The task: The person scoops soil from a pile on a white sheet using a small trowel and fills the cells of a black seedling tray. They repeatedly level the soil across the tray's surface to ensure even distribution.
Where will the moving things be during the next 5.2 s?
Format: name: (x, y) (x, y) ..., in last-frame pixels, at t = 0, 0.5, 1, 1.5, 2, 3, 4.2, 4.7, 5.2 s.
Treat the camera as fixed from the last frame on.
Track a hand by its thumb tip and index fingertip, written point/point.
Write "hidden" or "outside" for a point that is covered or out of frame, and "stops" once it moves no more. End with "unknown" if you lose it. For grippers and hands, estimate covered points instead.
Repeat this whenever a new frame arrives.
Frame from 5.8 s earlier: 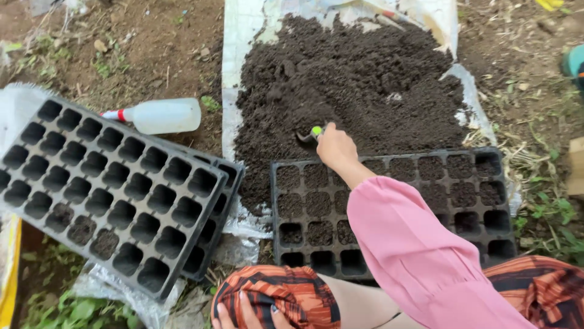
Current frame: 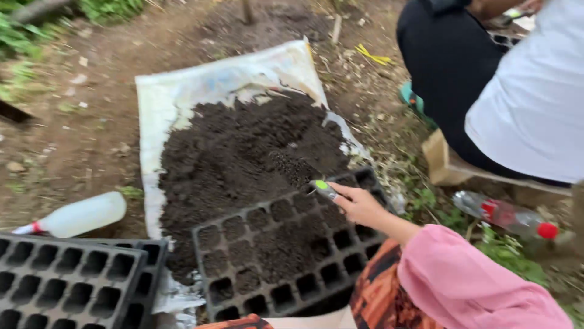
small garden trowel with green and grey handle: (313, 183) (392, 185) (391, 188) (394, 191) (403, 206) (371, 201) (384, 209) (341, 231) (334, 225)
right hand: (335, 197)/(328, 186) (414, 207)/(407, 190) (411, 210)/(407, 191) (411, 215)/(407, 196) (425, 231)/(420, 211) (392, 235)/(389, 207) (359, 250)/(381, 222) (343, 275)/(346, 241) (338, 271)/(338, 238)

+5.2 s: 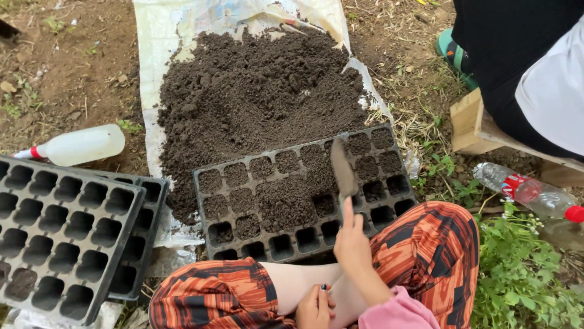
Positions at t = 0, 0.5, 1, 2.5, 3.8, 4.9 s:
small garden trowel with green and grey handle: (347, 187) (332, 216) (333, 209) (319, 197) (308, 185) (278, 230)
left hand: (322, 289)/(332, 290) (323, 290)/(333, 291) (324, 291)/(333, 297) (323, 279)/(299, 261) (323, 275)/(300, 261) (327, 276)/(303, 258)
right hand: (344, 233)/(349, 200) (341, 250)/(341, 236) (338, 241)/(337, 244) (330, 221)/(334, 234) (323, 209)/(338, 213) (297, 248)/(310, 236)

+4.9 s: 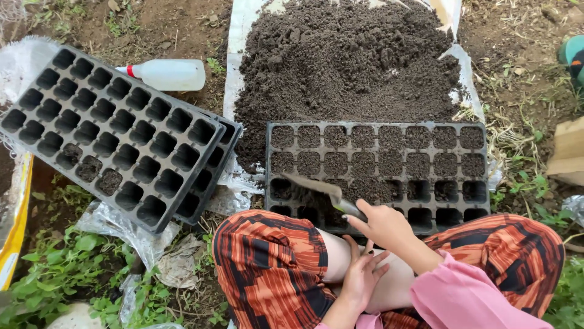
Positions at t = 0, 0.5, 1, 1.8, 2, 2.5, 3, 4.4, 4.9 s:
small garden trowel with green and grey handle: (335, 198) (409, 181) (370, 210) (377, 185) (350, 201) (346, 199) (337, 213) (440, 103) (391, 103)
left hand: (371, 255)/(348, 232) (369, 254)/(344, 235) (349, 254)/(353, 239) (341, 241)/(347, 228) stops
right hand: (350, 220)/(365, 212) (408, 212)/(408, 224) (369, 245)/(371, 251) (375, 215)/(381, 222) (361, 232)/(368, 237) (359, 229)/(368, 230) (352, 237)/(368, 235) (441, 115)/(450, 127) (395, 121)/(401, 129)

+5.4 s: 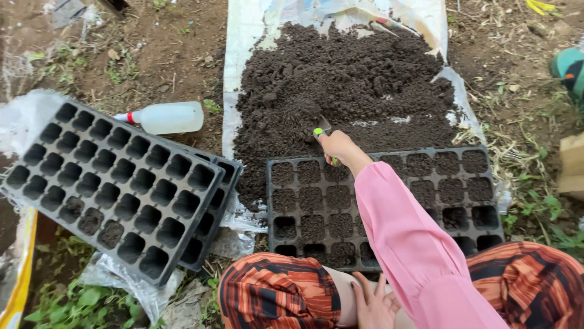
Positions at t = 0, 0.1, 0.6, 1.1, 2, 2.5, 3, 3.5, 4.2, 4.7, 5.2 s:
small garden trowel with green and grey handle: (319, 130) (317, 128) (344, 128) (428, 213) (444, 208) (448, 199) (424, 222) (437, 182) (416, 198) (403, 233) (432, 213)
right hand: (319, 139)/(326, 157) (320, 132)/(320, 144) (356, 142)/(354, 152) (448, 243)/(441, 252) (489, 236)/(484, 216) (483, 222)/(481, 202) (462, 237)/(451, 218) (460, 210)/(462, 192) (445, 223)/(440, 203) (440, 249)/(428, 228) (468, 235)/(458, 212)

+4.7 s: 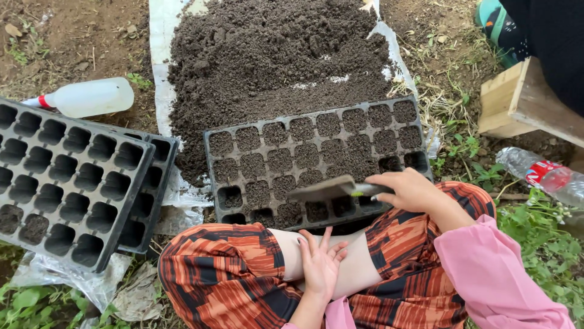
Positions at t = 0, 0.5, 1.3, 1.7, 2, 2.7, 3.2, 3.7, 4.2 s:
small garden trowel with green and grey handle: (345, 188) (369, 166) (328, 177) (351, 183) (382, 152) (400, 135) (391, 169) (311, 186) (175, 117)
left hand: (299, 239)/(306, 223) (298, 239)/(306, 222) (298, 238)/(307, 223) (298, 238)/(307, 224) (298, 238)/(307, 224) (299, 238)/(309, 224) (303, 236)/(321, 224) (339, 206)/(334, 199) (184, 135)/(173, 138)
right hand: (377, 198)/(366, 180) (401, 181)/(392, 162) (357, 188)/(349, 172) (381, 192)/(370, 176) (410, 167)/(403, 152) (426, 157)/(422, 138) (426, 179)/(410, 163) (341, 229)/(338, 200) (353, 211)/(346, 186)

